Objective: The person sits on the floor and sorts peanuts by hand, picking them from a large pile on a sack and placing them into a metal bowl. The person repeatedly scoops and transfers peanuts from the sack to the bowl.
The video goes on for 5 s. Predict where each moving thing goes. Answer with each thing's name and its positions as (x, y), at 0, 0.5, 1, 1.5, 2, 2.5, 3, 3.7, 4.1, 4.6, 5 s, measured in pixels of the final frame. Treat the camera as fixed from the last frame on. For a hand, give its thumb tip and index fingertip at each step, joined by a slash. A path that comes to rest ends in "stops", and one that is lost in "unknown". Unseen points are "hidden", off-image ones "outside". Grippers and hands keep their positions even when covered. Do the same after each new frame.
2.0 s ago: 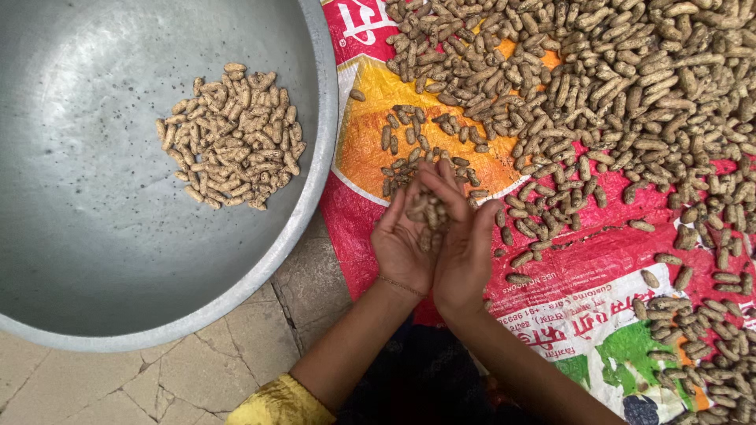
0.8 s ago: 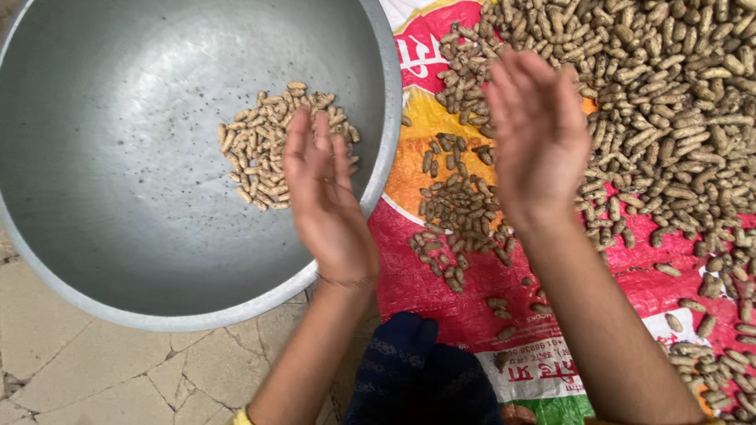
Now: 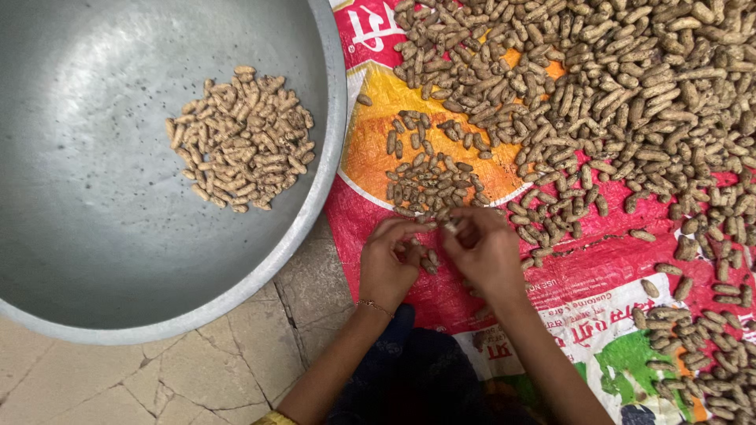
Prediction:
handful of peanuts: hidden hidden hidden hidden hidden hidden hidden hidden (466, 179) (450, 201) (476, 190)
left hand: (417, 251)/(427, 230) (406, 243)/(421, 229) (418, 242)/(418, 223) (420, 239)/(418, 223) (417, 247)/(415, 226) (417, 245)/(417, 226) (417, 243)/(415, 226) (419, 245)/(415, 222) (414, 244)/(414, 225) (421, 245)/(414, 230) (388, 199)/(394, 191)
right hand: (446, 230)/(452, 217) (474, 217)/(476, 208) (463, 233)/(468, 222) (473, 218)/(473, 206) (470, 206)/(469, 196) (476, 186)/(480, 172) (476, 187)/(474, 158) (429, 185)/(424, 170) (473, 165)/(461, 172) (422, 209)/(428, 199) (481, 164)/(476, 181)

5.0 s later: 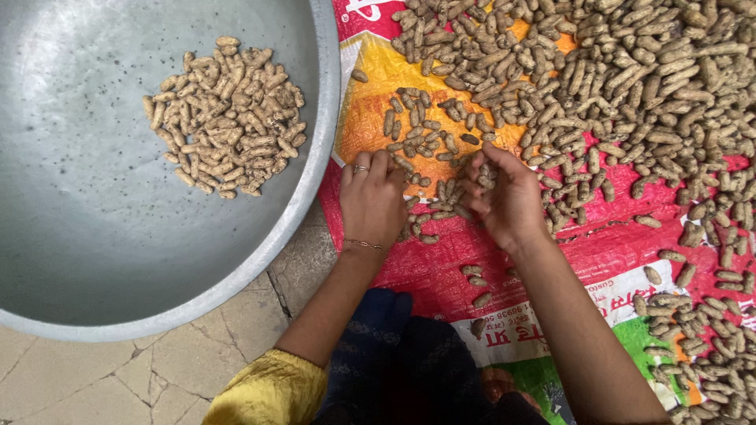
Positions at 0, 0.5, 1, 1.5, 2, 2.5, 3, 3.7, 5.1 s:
handful of peanuts: (484, 176) (480, 165) (476, 153) (472, 140) (486, 143) (500, 145) (495, 145) (486, 146) hidden
left hand: (389, 184)/(394, 176) (393, 193)/(407, 177) (381, 154)/(387, 140) (421, 141)/(404, 126) (393, 134)/(390, 151) (401, 145)/(411, 137) (395, 141)/(402, 141) (380, 119)/(376, 111) (390, 168)/(382, 152)
right hand: (491, 147)/(484, 165) (449, 142)/(435, 126) (468, 132)/(461, 136) (464, 99)/(449, 123) (434, 133)/(438, 120) (496, 96)/(491, 117) (454, 115)/(465, 111) (490, 101)/(471, 121) (405, 171)/(416, 152)

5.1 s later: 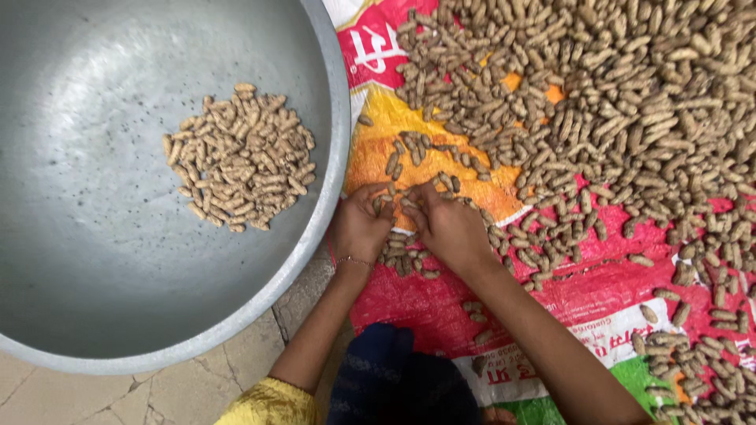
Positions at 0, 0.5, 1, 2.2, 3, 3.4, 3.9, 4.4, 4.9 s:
handful of peanuts: hidden hidden (455, 211) (397, 241) (298, 153) (288, 142) hidden hidden hidden
left hand: (393, 206)/(386, 191) (396, 206)/(388, 205) (377, 200)/(399, 185) (390, 203)/(406, 194) (238, 156)/(278, 133) (288, 177)/(314, 148) (411, 244)/(423, 235) (422, 281)/(437, 266) (419, 288)/(439, 277)
right hand: (407, 211)/(418, 193) (420, 194)/(412, 204) (472, 181)/(445, 178) (522, 193)/(498, 194) (338, 134)/(294, 130) (449, 149)/(432, 143) (481, 250)/(466, 227) (482, 265)/(456, 259) (477, 240)/(465, 229)

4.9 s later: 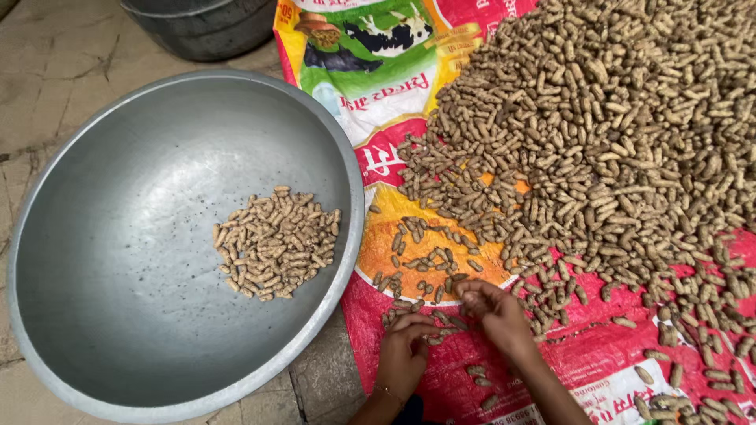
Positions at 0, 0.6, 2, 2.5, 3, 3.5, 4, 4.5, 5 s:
handful of peanuts: (475, 302) hidden hidden hidden hidden (452, 311) (466, 325) (481, 339) (484, 311)
left hand: (420, 345)/(436, 333) (402, 326)/(411, 310) (407, 322)/(402, 308) (407, 319)/(402, 309) (391, 320)/(392, 303) (403, 310)/(398, 300) (405, 327)/(408, 312) (433, 344)/(434, 325) (435, 340)/(428, 328)
right hand: (466, 301)/(455, 292) (446, 292)/(443, 279) (425, 323)/(432, 322) (436, 307)/(423, 313) (436, 299)/(431, 304) (453, 289)/(442, 295) (418, 344)/(420, 329) (469, 305)/(463, 320) (480, 282)/(459, 285)

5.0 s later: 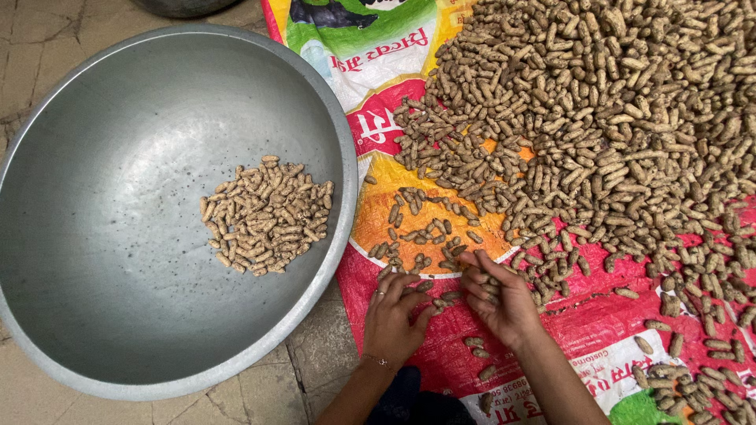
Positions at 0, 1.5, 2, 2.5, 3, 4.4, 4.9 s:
handful of peanuts: (486, 283) hidden (474, 222) (466, 223) (459, 223) hidden (531, 295)
left hand: (434, 313)/(427, 301) (416, 262)/(418, 238) (419, 263)/(418, 239) (427, 272)/(420, 240) (425, 272)/(419, 240) (459, 301)/(461, 279) (453, 306)/(453, 283)
right hand: (482, 254)/(460, 257) (440, 206)/(458, 200) (474, 197)/(467, 216) (407, 220)/(394, 206) (442, 202)/(439, 207) (494, 287)/(495, 273) (535, 262)/(523, 280)

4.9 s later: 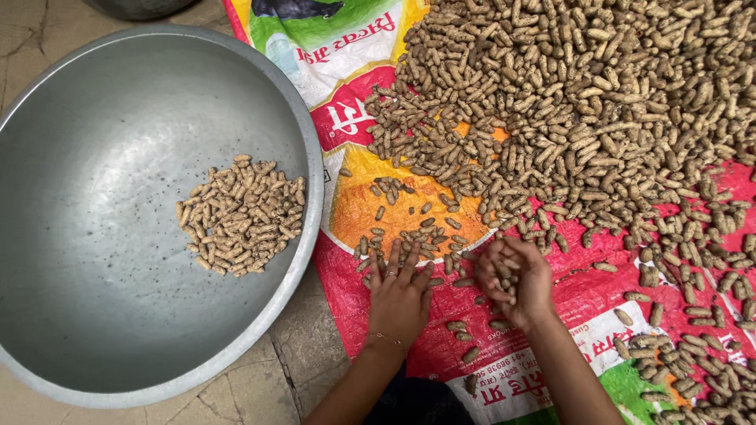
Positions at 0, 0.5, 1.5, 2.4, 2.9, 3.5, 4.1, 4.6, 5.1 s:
handful of peanuts: (506, 275) (475, 278) (410, 283) (416, 301) (416, 299) (419, 298) (409, 292) stops
left hand: (431, 291)/(431, 269) (431, 287)/(431, 265) (399, 254)/(413, 257) (407, 279)/(434, 271) (404, 275)/(435, 263) (408, 276)/(440, 266) (398, 273)/(422, 263) stops
right hand: (508, 243)/(496, 261) (450, 256)/(464, 256) (439, 271)/(412, 249) (484, 288)/(483, 269) (454, 290)/(451, 273) (477, 294)/(464, 271) (500, 262)/(490, 254) (476, 260)/(468, 247) (426, 293)/(419, 270)

